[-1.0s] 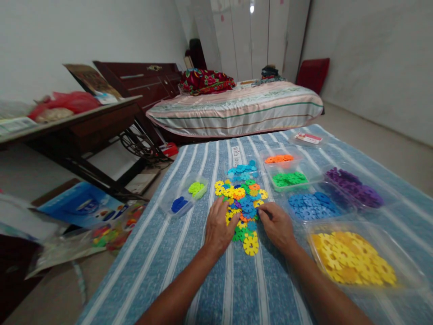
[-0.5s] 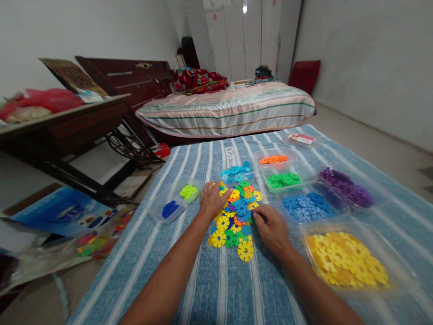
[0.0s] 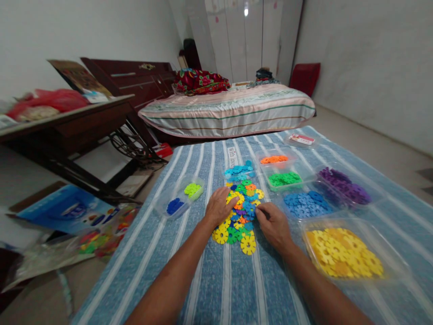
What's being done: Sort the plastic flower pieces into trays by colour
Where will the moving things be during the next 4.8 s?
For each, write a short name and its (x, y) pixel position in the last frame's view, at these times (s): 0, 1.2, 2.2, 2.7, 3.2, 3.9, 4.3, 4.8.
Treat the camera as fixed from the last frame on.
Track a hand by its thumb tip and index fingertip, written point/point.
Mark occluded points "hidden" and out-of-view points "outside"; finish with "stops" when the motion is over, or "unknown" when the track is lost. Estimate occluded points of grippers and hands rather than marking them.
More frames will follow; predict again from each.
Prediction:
pile of mixed-colour plastic flower pieces: (239, 214) (242, 225) (242, 224) (243, 223) (245, 227) (242, 231) (239, 232) (238, 231)
left hand: (236, 198)/(232, 190) (242, 207)/(239, 201) (247, 211)/(246, 200) (241, 214)/(236, 205) (239, 215)/(234, 203) (225, 203)/(225, 198) (222, 200)/(227, 198) (216, 197)/(221, 199)
right hand: (258, 211)/(255, 212) (257, 211)/(255, 214) (249, 203)/(253, 193) (244, 206)/(251, 197) (244, 201)/(242, 197) (258, 198)/(250, 200) (263, 198)/(252, 201) (262, 203)/(259, 205)

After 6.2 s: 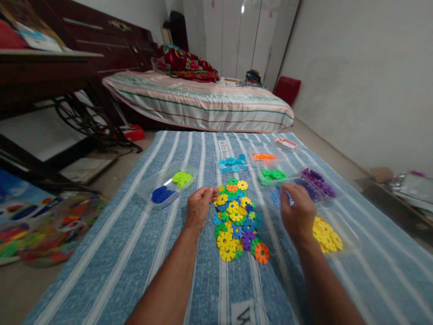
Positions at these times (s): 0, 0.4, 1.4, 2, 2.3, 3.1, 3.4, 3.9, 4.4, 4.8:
left hand: (214, 188)/(216, 191) (214, 188)/(216, 192) (215, 190)/(218, 192) (216, 190)/(218, 193) (216, 190)/(218, 193) (217, 190)/(218, 193) (216, 190)/(218, 193) (216, 190)/(218, 193) (218, 191)/(217, 193) (227, 200)/(222, 191)
right hand: (281, 192)/(277, 188) (258, 218)/(254, 214) (259, 221)/(258, 223) (239, 239)/(236, 231) (239, 240)/(235, 230) (242, 233)/(236, 231) (262, 214)/(257, 213) (255, 216)/(249, 215) (251, 219)/(248, 214) (234, 225)/(233, 210)

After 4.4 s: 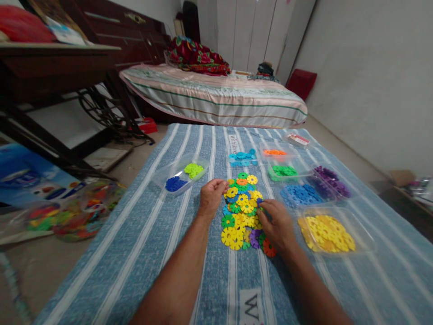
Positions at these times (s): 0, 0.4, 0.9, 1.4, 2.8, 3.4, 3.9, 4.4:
blue flower piece: hidden hidden hidden (228, 199) (228, 199) (226, 200) (245, 205) (270, 211)
left hand: (228, 182)/(227, 185) (236, 192)/(232, 183) (231, 187)/(231, 186) (225, 184)/(229, 185) stops
right hand: (260, 212)/(257, 207) (242, 216)/(242, 202) (242, 220)/(241, 219) (239, 207)/(241, 201) (271, 193)/(267, 192) (225, 204)/(228, 200) (242, 195)/(240, 200) (276, 204)/(271, 204)

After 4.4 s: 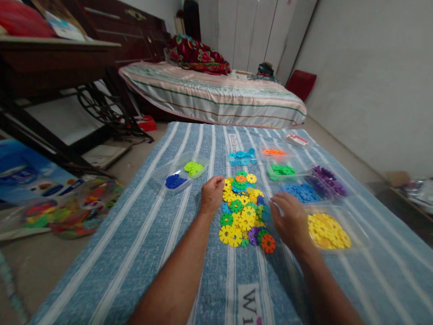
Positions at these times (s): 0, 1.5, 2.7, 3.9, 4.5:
orange flower piece: (268, 243) (266, 211) hidden hidden hidden
right hand: (274, 202)/(270, 202) (267, 208)/(273, 216) (266, 242)/(264, 229) (260, 218)/(257, 215) (244, 225)/(245, 212)

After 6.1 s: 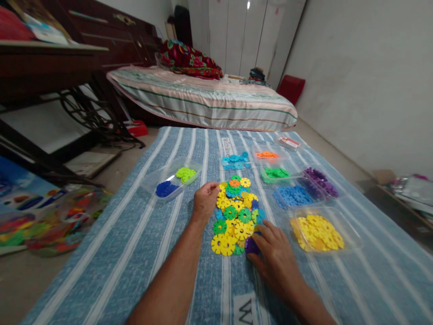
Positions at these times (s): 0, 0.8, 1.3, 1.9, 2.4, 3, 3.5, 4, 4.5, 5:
purple flower piece: (252, 246) (260, 238) hidden hidden hidden hidden hidden hidden hidden hidden
green flower piece: (244, 215) (244, 215) (244, 215) (244, 225) (250, 241) (251, 245) (275, 172) hidden hidden hidden
right hand: (255, 252)/(250, 242) (265, 232)/(259, 235) (328, 170)/(328, 174) (245, 243)/(241, 232) (255, 246)/(252, 238) (254, 245)/(252, 240) (277, 177)/(278, 179) (257, 223)/(254, 224) (244, 252)/(245, 233) (248, 247)/(246, 247)

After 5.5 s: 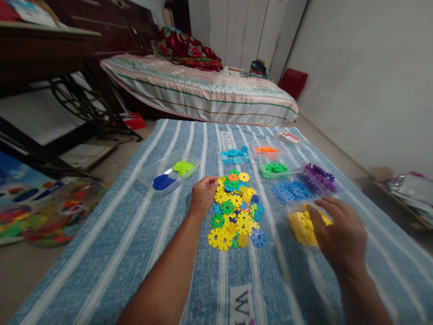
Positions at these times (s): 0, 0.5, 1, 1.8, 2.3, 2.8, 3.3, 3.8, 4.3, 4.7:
blue flower piece: (258, 238) (258, 238) (258, 238) (258, 238) (259, 238) (261, 241) (266, 223) hidden hidden hidden
yellow flower piece: (245, 223) (245, 224) (244, 223) (314, 222) hidden hidden hidden hidden hidden hidden
right hand: (307, 208)/(309, 207) (240, 247)/(239, 234) (246, 230)/(246, 218) (303, 213)/(301, 212) (260, 241)/(261, 231) (260, 242)/(260, 238) (273, 219)/(274, 223) (259, 223)/(256, 225) (254, 233)/(255, 225) (258, 231)/(256, 232)

